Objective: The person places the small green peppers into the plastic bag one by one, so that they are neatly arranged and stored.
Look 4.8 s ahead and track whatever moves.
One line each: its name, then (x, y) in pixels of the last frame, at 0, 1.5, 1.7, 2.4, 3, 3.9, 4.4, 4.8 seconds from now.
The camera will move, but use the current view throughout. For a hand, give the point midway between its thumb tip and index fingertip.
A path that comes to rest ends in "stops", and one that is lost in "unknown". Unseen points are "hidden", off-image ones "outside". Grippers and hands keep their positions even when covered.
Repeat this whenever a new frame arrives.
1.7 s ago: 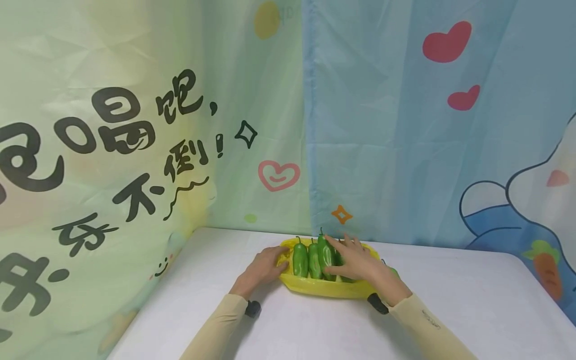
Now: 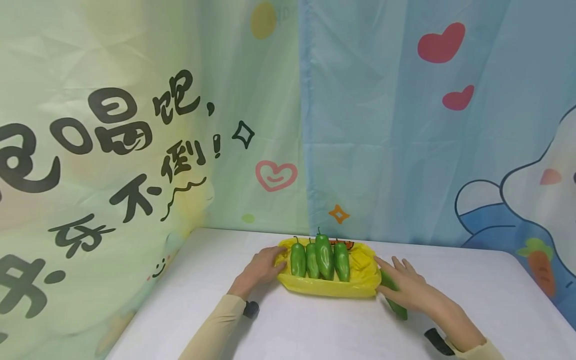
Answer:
small green pepper: (392, 293) (393, 286) (393, 286) (393, 286) (393, 282) (392, 274) (389, 269) (385, 266)
right hand: (379, 270) (386, 283) (387, 283) (388, 283) (388, 280) (387, 272) (384, 268) (379, 266)

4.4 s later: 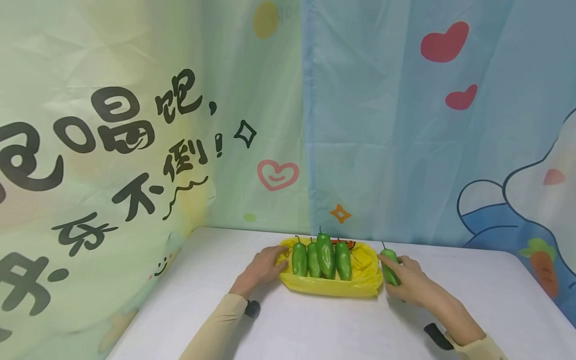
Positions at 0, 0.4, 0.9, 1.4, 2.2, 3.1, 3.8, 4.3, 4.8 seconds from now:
small green pepper: (392, 269) (387, 266) (381, 262) (374, 259) (363, 255) (350, 253) (342, 250) stops
right hand: (386, 268) (381, 266) (375, 263) (369, 260) (359, 254) (346, 252) (338, 248) stops

